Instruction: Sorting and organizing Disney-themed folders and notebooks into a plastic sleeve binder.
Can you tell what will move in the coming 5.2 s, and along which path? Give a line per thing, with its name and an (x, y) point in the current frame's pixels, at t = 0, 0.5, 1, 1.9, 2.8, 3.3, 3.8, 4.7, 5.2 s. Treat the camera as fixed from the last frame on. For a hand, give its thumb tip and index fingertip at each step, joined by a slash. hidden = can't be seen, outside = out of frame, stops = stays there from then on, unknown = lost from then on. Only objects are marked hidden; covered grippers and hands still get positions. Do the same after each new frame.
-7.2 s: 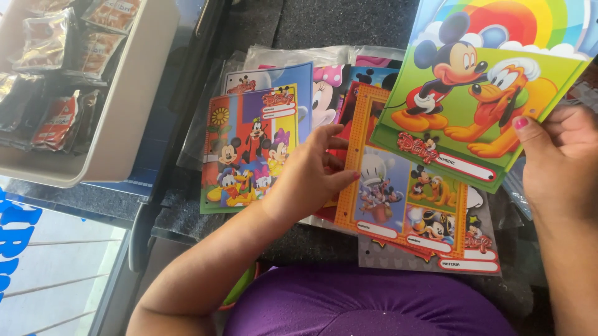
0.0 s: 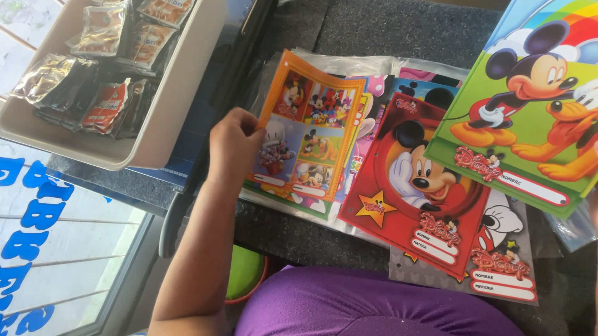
green Mickey and Pluto rainbow sheet: hidden hidden hidden (480, 148) (556, 204) (556, 204) (556, 204) (556, 204) (513, 167)
orange Disney collage sheet: (306, 131) (198, 65) (238, 69) (265, 73) (268, 85) (267, 84) (283, 83) (282, 74) (282, 74)
green-bordered Mickey and friends sheet: (294, 205) (255, 134) (283, 149) (257, 157) (270, 163) (266, 162) (288, 159) (337, 172) (337, 172)
light blue Disney sheet: hidden (296, 82) (333, 94) hidden hidden hidden (341, 74) (353, 70) (353, 70)
pink Minnie Clubhouse sheet: (367, 121) (367, 121) (367, 121) (367, 121) (338, 138) (434, 54) (509, 123) (458, 118) (372, 75)
left hand: (262, 134)/(255, 124) (146, 86)/(149, 91) (217, 99)/(213, 92) (245, 111)/(247, 112) (244, 111)/(247, 108) (242, 108)/(245, 105) (250, 111)/(251, 108) (403, 118)/(394, 107) (330, 76)/(326, 79)

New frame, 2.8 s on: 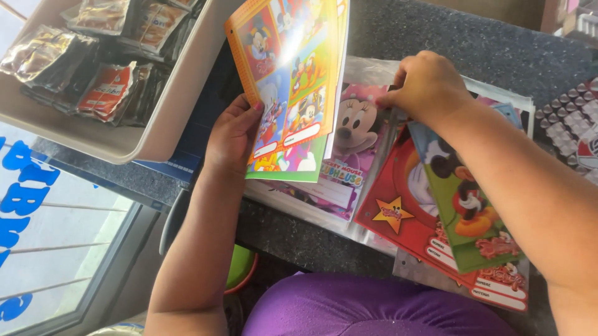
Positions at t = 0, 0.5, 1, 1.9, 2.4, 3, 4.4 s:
green Mickey and Pluto rainbow sheet: (472, 201) (472, 201) (472, 201) (472, 201) (522, 183) (525, 192) (488, 249)
orange Disney collage sheet: (285, 79) (285, 78) (301, 79) (304, 70) stops
green-bordered Mickey and friends sheet: (285, 163) (281, 161) (303, 160) (370, 183) stops
light blue Disney sheet: hidden hidden (362, 75) (383, 74) stops
pink Minnie Clubhouse sheet: (350, 140) (461, 63) (526, 140) (575, 165) (424, 85) (426, 91) (555, 177)
left hand: (259, 106)/(262, 102) (258, 103)/(260, 99) (265, 106)/(266, 103) (432, 129)/(421, 116) (354, 77)/(350, 79) (355, 83)/(351, 86) (439, 155)/(437, 137)
right hand: (377, 103)/(398, 91) (576, 80)/(561, 11) outside (591, 56)/outside (558, 156)/(597, 151) (543, 169)/(579, 146) (543, 161)/(564, 128)

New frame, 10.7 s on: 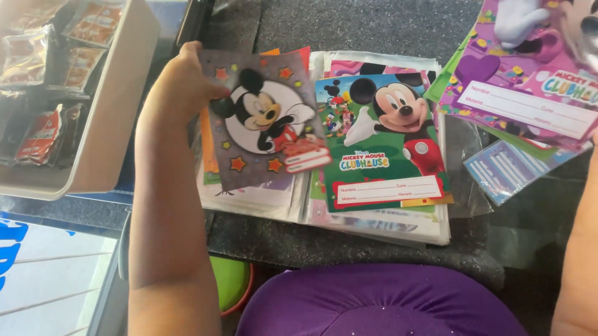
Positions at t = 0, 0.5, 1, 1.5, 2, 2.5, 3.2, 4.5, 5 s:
green Mickey and Pluto rainbow sheet: hidden hidden (496, 155) (488, 166) (480, 184) (391, 72) (414, 133) stops
gray Mickey sheet with stars: (262, 112) (256, 129) (222, 125) stops
pink Minnie Clubhouse sheet: hidden hidden (503, 64) (493, 76) (462, 102) (426, 134) (518, 63) hidden hidden
green Mickey Clubhouse sheet: (381, 140) (381, 140) (381, 140) (380, 146) (368, 147) (338, 149) (342, 149) (319, 123) (282, 79)
left hand: (223, 93)/(194, 43) (238, 101)/(206, 80) (321, 109)/(304, 72) (347, 119)/(326, 77) (321, 99)/(313, 90) (309, 80)/(305, 91) (303, 84)/(302, 81) (271, 68)/(269, 75) (215, 34)/(212, 45)

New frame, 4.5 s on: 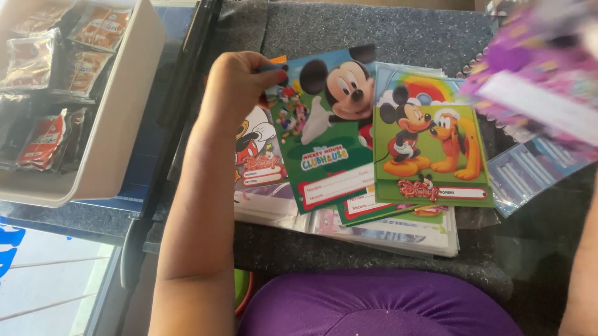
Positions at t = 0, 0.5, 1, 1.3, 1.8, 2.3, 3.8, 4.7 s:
pink Minnie Clubhouse sheet: hidden hidden (518, 80) (455, 84) (358, 88) (482, 75) (454, 87) (422, 101)
green Mickey Clubhouse sheet: (329, 129) (296, 85) (287, 83) (292, 83) (286, 102) (408, 60) (384, 61) (348, 81)
green Minnie and cat sheet: (364, 205) (364, 205) (364, 205) (364, 205) (364, 205) (363, 155) (312, 86) (329, 138)
left hand: (282, 73)/(280, 80) (229, 38)/(226, 49) (216, 31)/(208, 53) (215, 25)/(208, 49) (270, 36)/(285, 39) (341, 123)/(325, 96) (246, 29)/(247, 38) (316, 57)/(309, 76)

